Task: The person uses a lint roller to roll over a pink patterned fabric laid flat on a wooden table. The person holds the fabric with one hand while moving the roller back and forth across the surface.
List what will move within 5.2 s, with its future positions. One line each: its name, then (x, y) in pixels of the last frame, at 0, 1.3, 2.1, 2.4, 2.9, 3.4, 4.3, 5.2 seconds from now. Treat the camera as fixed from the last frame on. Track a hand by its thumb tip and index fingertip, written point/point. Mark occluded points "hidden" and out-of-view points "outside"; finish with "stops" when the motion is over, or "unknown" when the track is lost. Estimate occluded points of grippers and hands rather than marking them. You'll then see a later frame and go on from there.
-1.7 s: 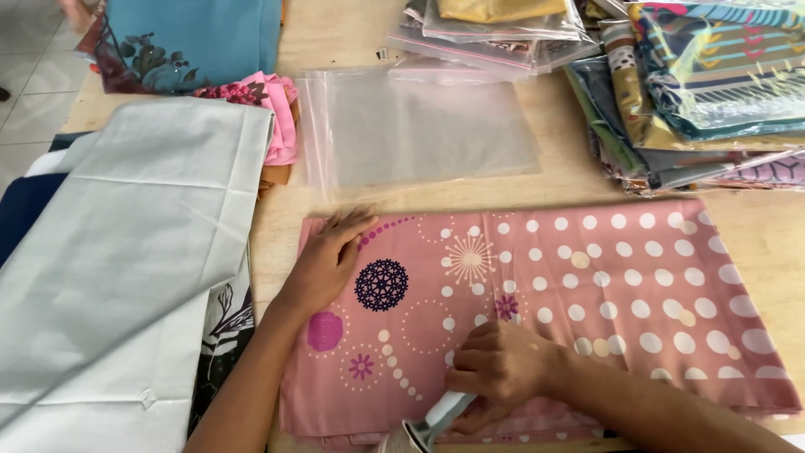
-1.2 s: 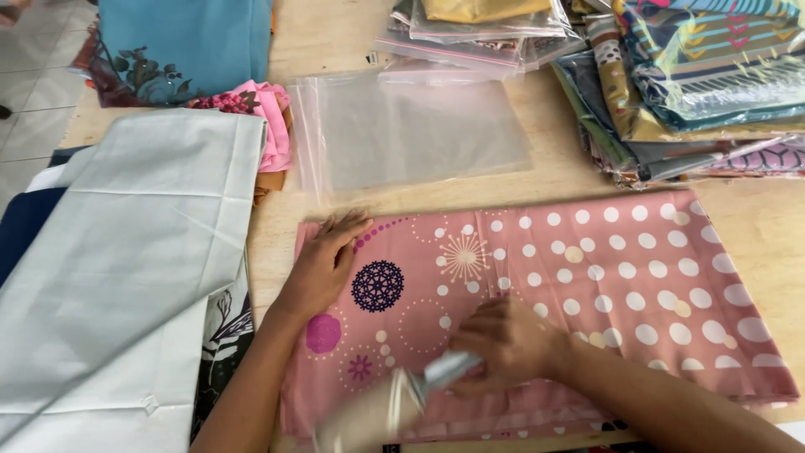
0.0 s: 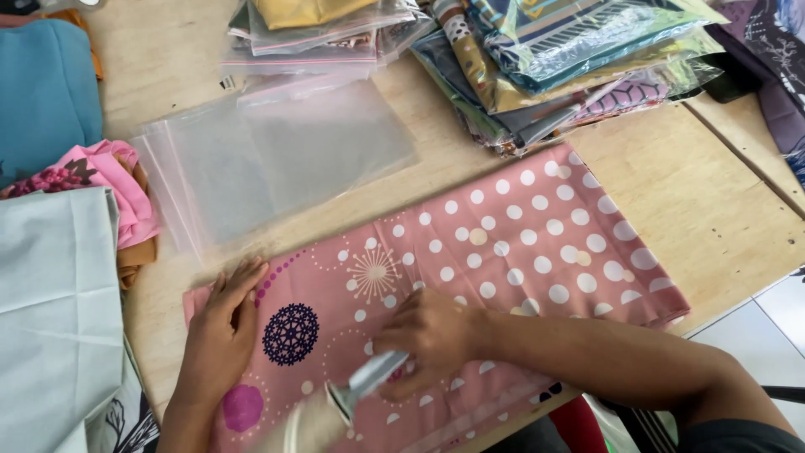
lint roller: (332, 406) outside outside (354, 312) outside (357, 441) (342, 386) (340, 451)
right hand: (374, 392)/(387, 365) (381, 447)/(388, 416) (393, 428)/(393, 392) (394, 313)/(398, 297) (388, 434)/(393, 389) (385, 428)/(397, 386) (379, 383)/(395, 356) (383, 423)/(389, 387)

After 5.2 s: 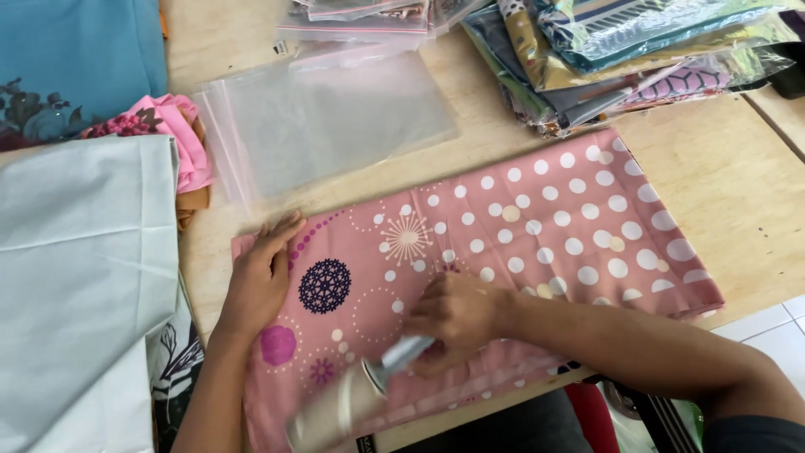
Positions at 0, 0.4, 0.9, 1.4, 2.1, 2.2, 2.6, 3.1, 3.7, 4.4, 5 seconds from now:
lint roller: (365, 383) (354, 396) (366, 415) (379, 395) (354, 341) (362, 386) (355, 361) (351, 334) (362, 409) (347, 296) (359, 388)
right hand: (407, 364)/(414, 334) (402, 375)/(413, 346) (404, 387)/(415, 357) (407, 379)/(419, 345) (398, 337)/(411, 312) (397, 359)/(413, 332) (395, 348)/(415, 322) (394, 334)/(409, 315) (401, 365)/(405, 338) (400, 303)/(412, 285) (403, 355)/(415, 336)

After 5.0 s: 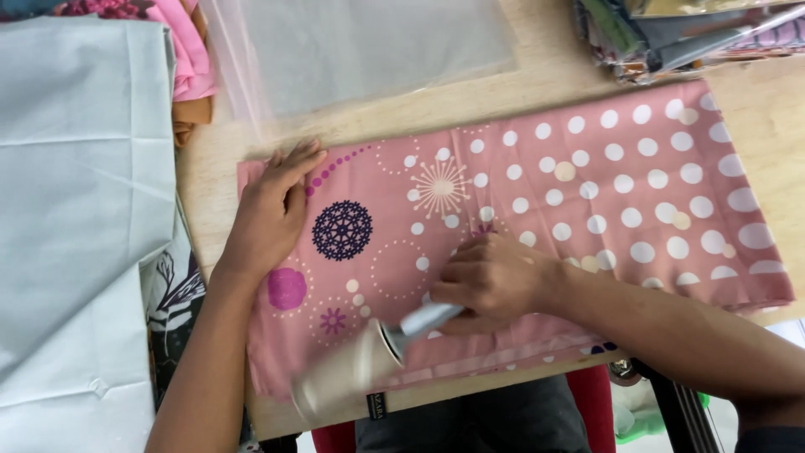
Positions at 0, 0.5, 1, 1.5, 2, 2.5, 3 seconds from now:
lint roller: (380, 349) (383, 392) (373, 305) (413, 385) (562, 322) (607, 341) (667, 318)
right hand: (431, 320)/(445, 300) (425, 356)/(438, 317) (425, 317)/(437, 297) (443, 328)/(460, 296) (612, 261)/(626, 300) (684, 295)/(708, 343) (742, 318)/(754, 367)

